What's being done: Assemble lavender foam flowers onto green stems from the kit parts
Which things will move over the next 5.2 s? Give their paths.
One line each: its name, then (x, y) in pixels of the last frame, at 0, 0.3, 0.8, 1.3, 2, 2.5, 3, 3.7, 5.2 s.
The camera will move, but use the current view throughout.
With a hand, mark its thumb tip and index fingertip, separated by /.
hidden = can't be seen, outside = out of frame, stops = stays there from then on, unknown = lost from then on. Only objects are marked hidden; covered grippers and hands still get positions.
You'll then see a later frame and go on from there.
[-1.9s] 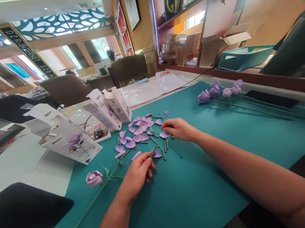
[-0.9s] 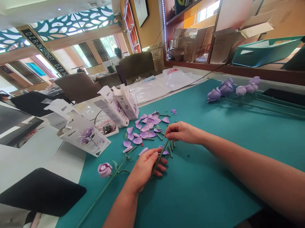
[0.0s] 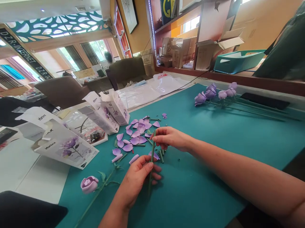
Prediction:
long green stem: (152, 165) (164, 142) (173, 118) (177, 121) (185, 127) stops
round purple flower base disc: hidden hidden (172, 134) hidden hidden (168, 137) (172, 135) (172, 135) (163, 135)
lavender petal: hidden hidden (167, 131) (167, 134) (167, 136) (166, 138) (169, 142) stops
left hand: (155, 162)/(156, 162) (153, 158)/(154, 158) (159, 166)/(160, 170) (160, 169)/(158, 184) (162, 173)/(156, 185) (145, 163)/(150, 167) (148, 167)/(154, 159) (147, 165)/(152, 156) (147, 160)/(151, 156)
right hand: (150, 142)/(153, 143) (158, 125)/(162, 129) (180, 121)/(175, 120) (168, 134)/(167, 134) (163, 140)/(165, 141) (168, 141)/(163, 137) (167, 124)/(165, 125) (162, 117)/(163, 115) (164, 139)/(166, 137)

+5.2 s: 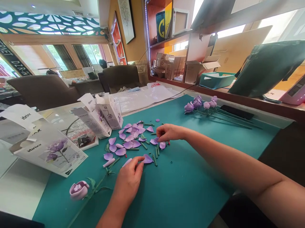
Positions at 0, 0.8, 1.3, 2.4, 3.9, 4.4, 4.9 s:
round purple flower base disc: hidden (137, 158) (139, 159) (140, 159) (138, 158) (135, 157) (146, 166)
round purple flower base disc: (158, 139) (147, 150) (140, 156) (141, 156) (138, 156) (135, 155) (146, 164)
left hand: (143, 162)/(145, 159) (141, 157)/(138, 154) (143, 157)/(142, 155) (144, 160)/(145, 152) (142, 155)/(142, 152) (139, 154)/(138, 156) (146, 161)/(147, 160)
right hand: (159, 143)/(160, 140) (146, 156)/(145, 151) (144, 158)/(143, 158) (143, 158)/(144, 159) (144, 157)/(140, 157) (149, 142)/(146, 143) (157, 132)/(154, 132)

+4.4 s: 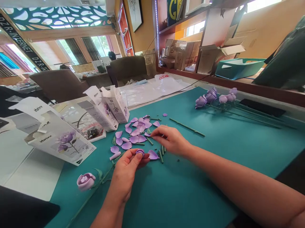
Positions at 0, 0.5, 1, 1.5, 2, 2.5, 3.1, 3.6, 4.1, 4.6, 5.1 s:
round purple flower base disc: (140, 153) (151, 163) (156, 175) (157, 177) (146, 161) (145, 160) (144, 162) (142, 161) (135, 153) (137, 153) (142, 154)
round purple flower base disc: (140, 151) (151, 161) (156, 173) (157, 176) (146, 159) (146, 159) (145, 161) (143, 159) (134, 151) (137, 152) (141, 153)
lavender rolled bud core: hidden (132, 158) (132, 158) (132, 154) (150, 147) (150, 154) (149, 156) (147, 155) (132, 147) (134, 148) (140, 149)
lavender petal: hidden (169, 142) (169, 142) (169, 142) (169, 142) (169, 142) (169, 142) (169, 142) (169, 142) (169, 142) (159, 141)
left hand: (144, 150)/(143, 152) (151, 159)/(152, 157) (157, 179)/(163, 177) (159, 183)/(164, 184) (154, 165)/(154, 156) (154, 163)/(154, 155) (153, 162)/(153, 154) (152, 160)/(151, 154) (138, 149)/(136, 145) (142, 151)/(140, 146) (144, 153)/(143, 146)
right hand: (154, 138)/(151, 139) (164, 127)/(160, 128) (150, 137)/(146, 138) (135, 156)/(134, 155) (148, 151)/(147, 147) (148, 156)/(148, 155) (149, 159)/(147, 158) (149, 152)/(146, 150) (165, 129)/(161, 131) (171, 141)/(165, 141) (161, 140)/(160, 139)

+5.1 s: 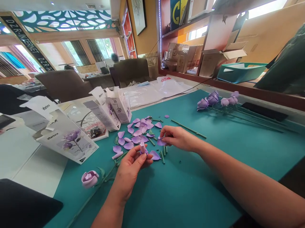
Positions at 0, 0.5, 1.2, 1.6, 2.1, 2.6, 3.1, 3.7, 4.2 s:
lavender rolled bud core: (142, 148) (145, 151) (151, 153) (151, 153) (145, 148) (149, 148) (137, 143) (141, 146) (138, 147)
lavender petal: (162, 142) (154, 150) (156, 155) (156, 156) (152, 150) (148, 151) (139, 148) (141, 151) (139, 153)
left hand: (147, 152)/(146, 146) (151, 153)/(149, 147) (154, 156)/(153, 151) (153, 156)/(153, 150) (149, 155)/(147, 148) (150, 154)/(150, 147) (142, 151)/(142, 145) (144, 154)/(146, 147) (147, 156)/(147, 149)
right hand: (163, 140)/(162, 140) (158, 148)/(154, 147) (158, 149)/(156, 150) (157, 150)/(155, 151) (151, 156)/(152, 149) (150, 154)/(154, 148) (171, 125)/(166, 125) (162, 139)/(158, 136) (160, 139)/(155, 136)

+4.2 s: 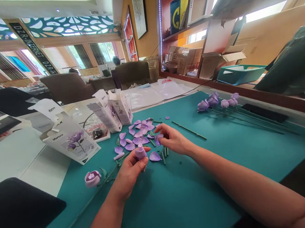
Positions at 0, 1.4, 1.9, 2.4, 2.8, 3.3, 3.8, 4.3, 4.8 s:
lavender rolled bud core: (140, 148) (145, 152) (147, 152) (147, 149) (150, 150) (137, 144) (133, 141) (134, 141) (138, 143)
lavender petal: (140, 153) (144, 157) (146, 157) (145, 154) (147, 155) (138, 148) (133, 145) (134, 146) (139, 148)
lavender petal: (160, 136) (155, 150) (155, 152) (154, 151) (152, 152) (141, 142) (136, 142) (135, 142) (141, 143)
lavender petal: (151, 136) (151, 136) (151, 136) (151, 136) (151, 136) (151, 136) (151, 136) (153, 132) (161, 134)
left hand: (148, 156)/(149, 149) (153, 157)/(150, 149) (153, 156)/(152, 150) (153, 155)/(149, 148) (154, 157)/(151, 151) (145, 153)/(143, 147) (139, 150)/(137, 145) (139, 151)/(142, 147) (144, 153)/(146, 146)
right hand: (161, 140)/(156, 137) (154, 157)/(154, 151) (153, 158)/(155, 152) (152, 159)/(153, 151) (151, 161)/(153, 153) (163, 130)/(161, 130) (155, 138)/(153, 140) (152, 134)/(153, 136) (157, 139)/(155, 133)

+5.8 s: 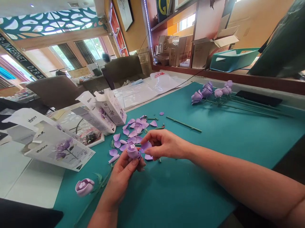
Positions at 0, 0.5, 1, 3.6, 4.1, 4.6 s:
round purple flower base disc: (139, 158) (141, 156) hidden hidden hidden (132, 157)
round purple flower base disc: (138, 156) (140, 155) hidden hidden hidden (131, 156)
lavender petal: (134, 147) (135, 148) (139, 149) (130, 147) (128, 147) (127, 143)
lavender petal: (146, 147) (146, 148) (146, 151) (135, 159) (132, 160) (127, 153)
left hand: (139, 157)/(140, 151) (139, 156)/(141, 150) (135, 156)/(142, 152) (134, 157)/(139, 155) (131, 157)/(135, 158) (129, 156)/(133, 153)

